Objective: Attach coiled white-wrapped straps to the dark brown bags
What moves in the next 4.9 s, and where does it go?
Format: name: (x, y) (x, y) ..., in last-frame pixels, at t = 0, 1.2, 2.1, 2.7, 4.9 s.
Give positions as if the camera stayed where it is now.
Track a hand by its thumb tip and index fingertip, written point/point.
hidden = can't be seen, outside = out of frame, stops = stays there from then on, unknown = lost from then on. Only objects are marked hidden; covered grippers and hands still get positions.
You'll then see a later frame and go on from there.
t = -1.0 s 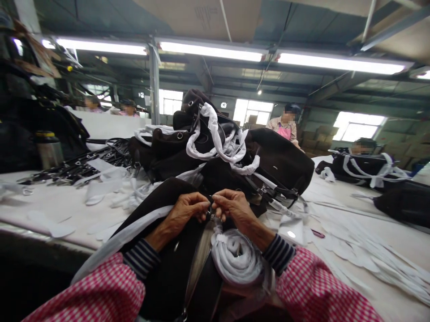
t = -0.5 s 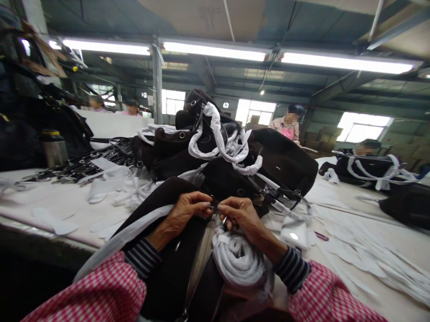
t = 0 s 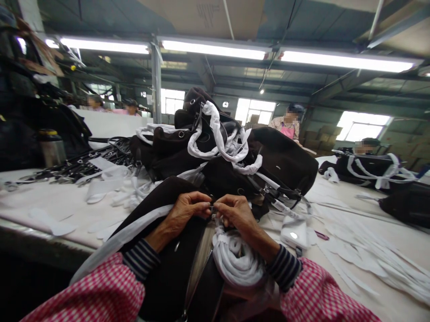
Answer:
dark brown bag with white-wrapped handles: (171, 255) (173, 253) (173, 253) (173, 253) (164, 244)
coiled white-wrapped strap: (237, 258) (237, 258) (237, 258) (237, 258) (222, 237)
left hand: (212, 204)/(211, 201) (214, 208)/(210, 212) (213, 207)/(209, 209) (213, 211)/(210, 214) unknown
right hand: (213, 203)/(214, 209) (210, 201)/(216, 211) (211, 205)/(214, 214) (210, 209)/(216, 217) (233, 240)/(224, 265)

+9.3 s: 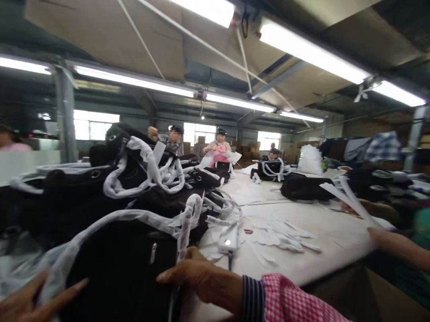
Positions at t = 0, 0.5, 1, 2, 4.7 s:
dark brown bag with white-wrapped handles: (128, 268) (108, 315) outside outside outside

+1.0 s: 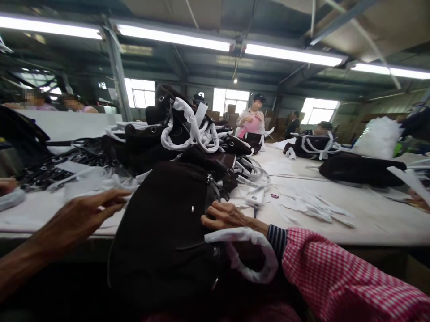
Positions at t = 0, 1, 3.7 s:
right hand: (209, 221)/(203, 221) (201, 179)/(192, 175) (204, 294)/(199, 302)

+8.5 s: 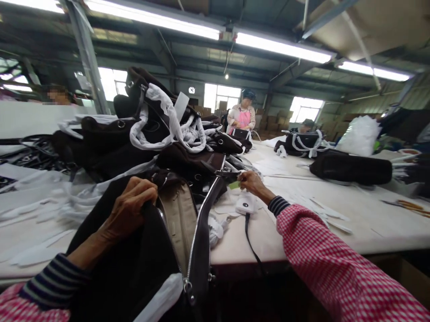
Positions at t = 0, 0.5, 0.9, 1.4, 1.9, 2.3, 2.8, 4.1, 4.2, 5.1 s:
dark brown bag with white-wrapped handles: (144, 255) (145, 255) (142, 257) (140, 263) (148, 260) (147, 261) (152, 262) (144, 262) (145, 262) (145, 259)
small light green tag: (234, 185) (232, 182) (232, 191) (177, 200) (191, 193) (192, 192) (193, 191) (189, 193) (186, 194) hidden
left hand: (153, 197)/(152, 206) (155, 199)/(154, 206) (156, 200)/(155, 208) (153, 216)/(157, 217) (174, 202)/(178, 201) (175, 201)/(176, 203) (179, 199)/(177, 202) (171, 208)/(183, 210) (173, 209)/(180, 213) unknown
right hand: (242, 184)/(238, 182) (237, 183)/(239, 185) (238, 192)/(240, 190) (179, 200)/(181, 200) (191, 193)/(195, 194) (194, 193)/(197, 195) (194, 192)/(197, 193) (187, 193)/(192, 197) (186, 193)/(189, 199) (178, 203)/(180, 206)

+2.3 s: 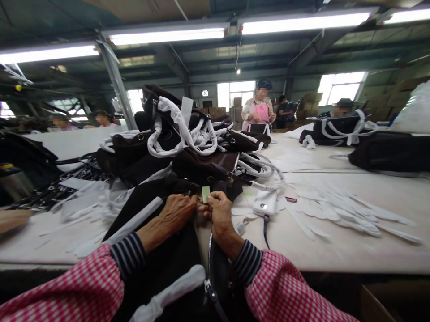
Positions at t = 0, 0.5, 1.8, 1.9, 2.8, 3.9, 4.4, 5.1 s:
dark brown bag with white-wrapped handles: (168, 259) (172, 260) (165, 261) (166, 261) (166, 257) (161, 239) (166, 232) (177, 220)
left hand: (191, 204)/(192, 205) (194, 202)/(193, 204) (187, 210)/(199, 212) (189, 212)/(196, 215) unknown
right hand: (207, 196)/(210, 197) (207, 194)/(211, 196) (199, 196)/(205, 199) (199, 196)/(203, 201) (194, 206)/(195, 208) (193, 222)/(192, 223) (193, 202)/(193, 201) (278, 181)/(278, 183)

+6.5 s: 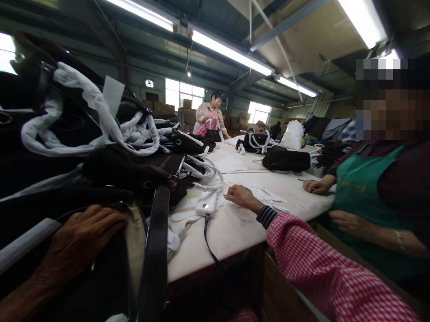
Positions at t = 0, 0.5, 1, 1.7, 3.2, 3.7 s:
dark brown bag with white-wrapped handles: (87, 264) (56, 305) (38, 316) (40, 313) (69, 267) (66, 274)
coiled white-wrapped strap: (172, 241) (172, 241) (177, 234) (189, 222) (138, 235) (131, 238)
left hand: (118, 220)/(127, 220) (123, 219)/(123, 221) (123, 220)/(123, 221) (123, 220)/(123, 221) (128, 225)/(137, 211) (123, 219)/(127, 195)
right hand: (228, 198)/(229, 200) (221, 194)/(222, 198) (186, 242)/(180, 246) (214, 226)/(214, 233) (135, 205)/(136, 205) (120, 208)/(120, 211)

